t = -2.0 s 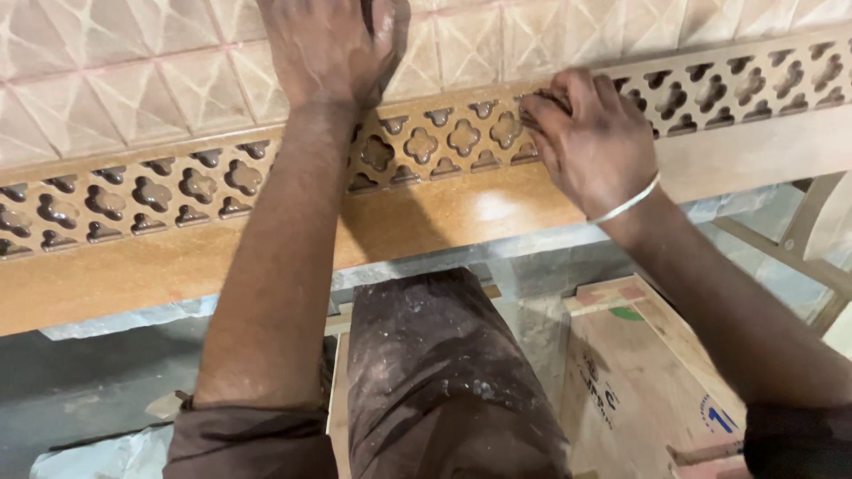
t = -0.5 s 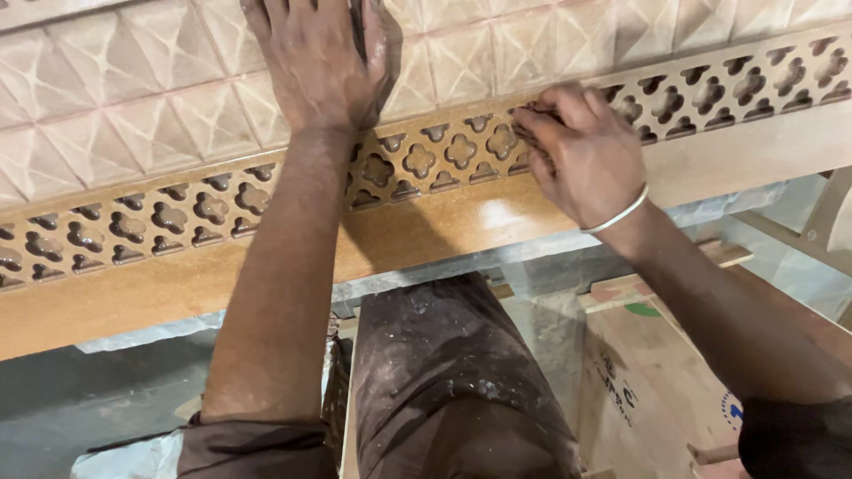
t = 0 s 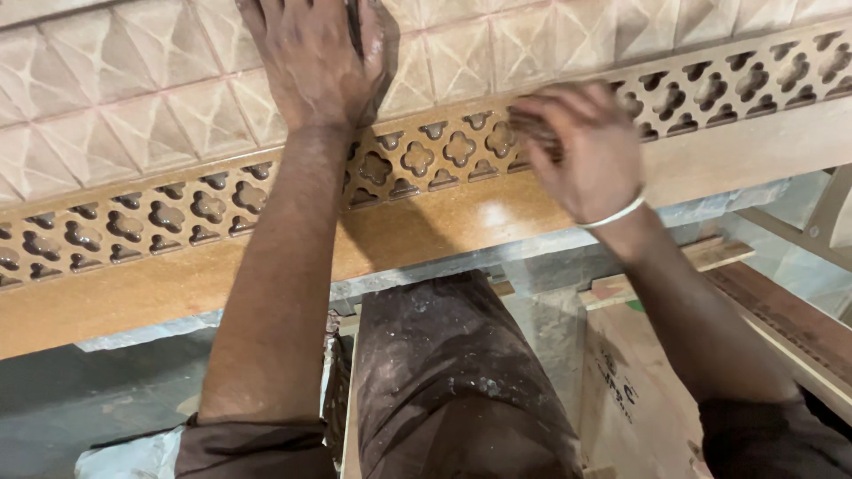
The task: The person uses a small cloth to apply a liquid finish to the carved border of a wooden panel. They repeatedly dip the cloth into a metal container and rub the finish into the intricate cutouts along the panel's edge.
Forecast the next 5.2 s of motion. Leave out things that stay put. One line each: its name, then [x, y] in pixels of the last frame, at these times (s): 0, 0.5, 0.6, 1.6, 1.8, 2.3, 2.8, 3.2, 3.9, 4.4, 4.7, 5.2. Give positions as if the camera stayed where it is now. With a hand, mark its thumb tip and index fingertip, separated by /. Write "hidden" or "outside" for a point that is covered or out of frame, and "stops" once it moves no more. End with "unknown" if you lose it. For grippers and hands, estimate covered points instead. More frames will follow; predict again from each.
small brown striped cloth: [532, 129] [553, 122] [521, 132] [592, 99] [572, 112] [410, 184] [498, 26] outside [670, 7] [677, 29] [664, 106] [556, 186]
right hand: [524, 135]/[528, 106] [526, 128]/[526, 105] [524, 136]/[522, 108] [609, 101]/[574, 89] [577, 116]/[553, 94] [409, 212]/[386, 188] unknown

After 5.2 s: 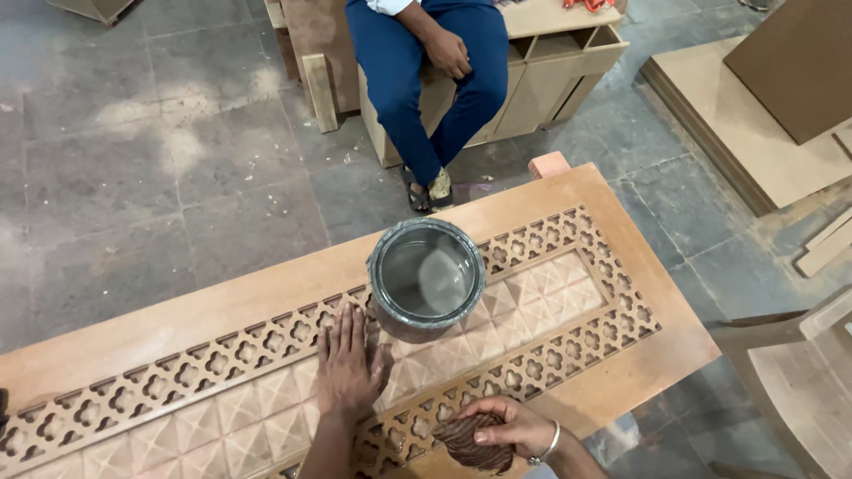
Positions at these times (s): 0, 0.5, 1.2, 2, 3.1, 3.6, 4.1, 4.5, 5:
small brown striped cloth: [474, 440] [477, 413] [446, 394] [447, 392] [462, 397] [467, 397] [477, 389] [471, 401] [459, 408]
left hand: [384, 344]/[356, 307] [404, 362]/[381, 319] [402, 346]/[379, 311] unknown
right hand: [480, 435]/[464, 418] [477, 425]/[462, 382] [449, 423]/[433, 393] [459, 415]/[436, 397] [475, 419]/[454, 399] [473, 421]/[453, 401] [487, 409]/[471, 386] [478, 422]/[466, 398] [471, 425]/[461, 400]

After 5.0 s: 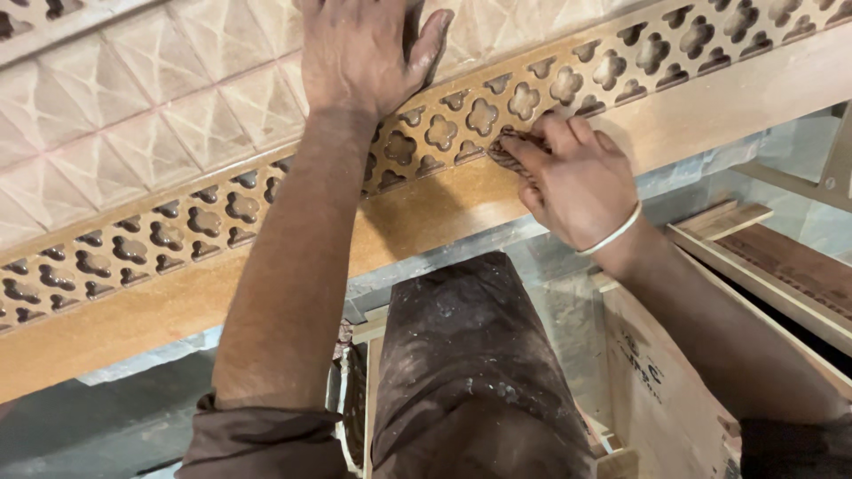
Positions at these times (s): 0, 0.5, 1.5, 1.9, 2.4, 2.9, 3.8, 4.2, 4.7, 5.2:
small brown striped cloth: [516, 150] [539, 101] [548, 98] [555, 93] [512, 104] [513, 102] [562, 82] [549, 89] [545, 95] [563, 93]
right hand: [528, 178]/[524, 140] [536, 136]/[527, 96] [565, 126]/[535, 105] [577, 126]/[543, 96] [518, 139]/[503, 87] [527, 121]/[501, 80] [576, 114]/[552, 66] [559, 124]/[544, 81] [557, 124]/[546, 80] [553, 117]/[545, 76]

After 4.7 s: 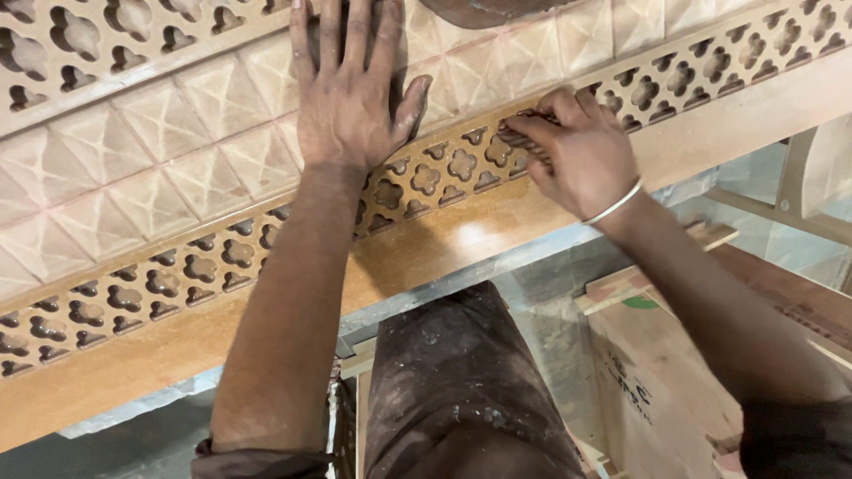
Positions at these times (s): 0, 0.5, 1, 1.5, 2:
small brown striped cloth: [524, 134] [540, 133] [539, 121] [528, 160] [528, 159]
left hand: [425, 74]/outside [423, 75]/outside [421, 64]/outside [420, 92]/[394, 9] [423, 98]/[396, 17]
right hand: [537, 160]/[525, 121] [533, 153]/[523, 118] [546, 163]/[539, 126] [522, 184]/[524, 142] [528, 190]/[525, 151]

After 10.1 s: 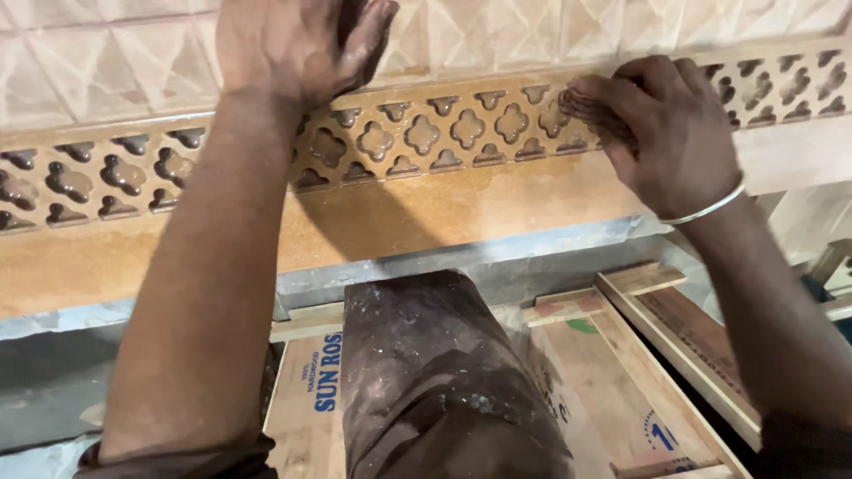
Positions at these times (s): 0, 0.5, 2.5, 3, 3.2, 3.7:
small brown striped cloth: [592, 112] [543, 106] [519, 107] [382, 159] [489, 140] [311, 206]
left hand: [383, 4]/[340, 7] [387, 9]/[342, 10] [388, 10]/outside [385, 2]/outside outside [420, 10]/outside
right hand: [599, 119]/[581, 84] [545, 108]/[555, 94] [560, 133]/[516, 93] [329, 198]/[320, 159] [462, 172]/[460, 124] [279, 249]/[263, 228]

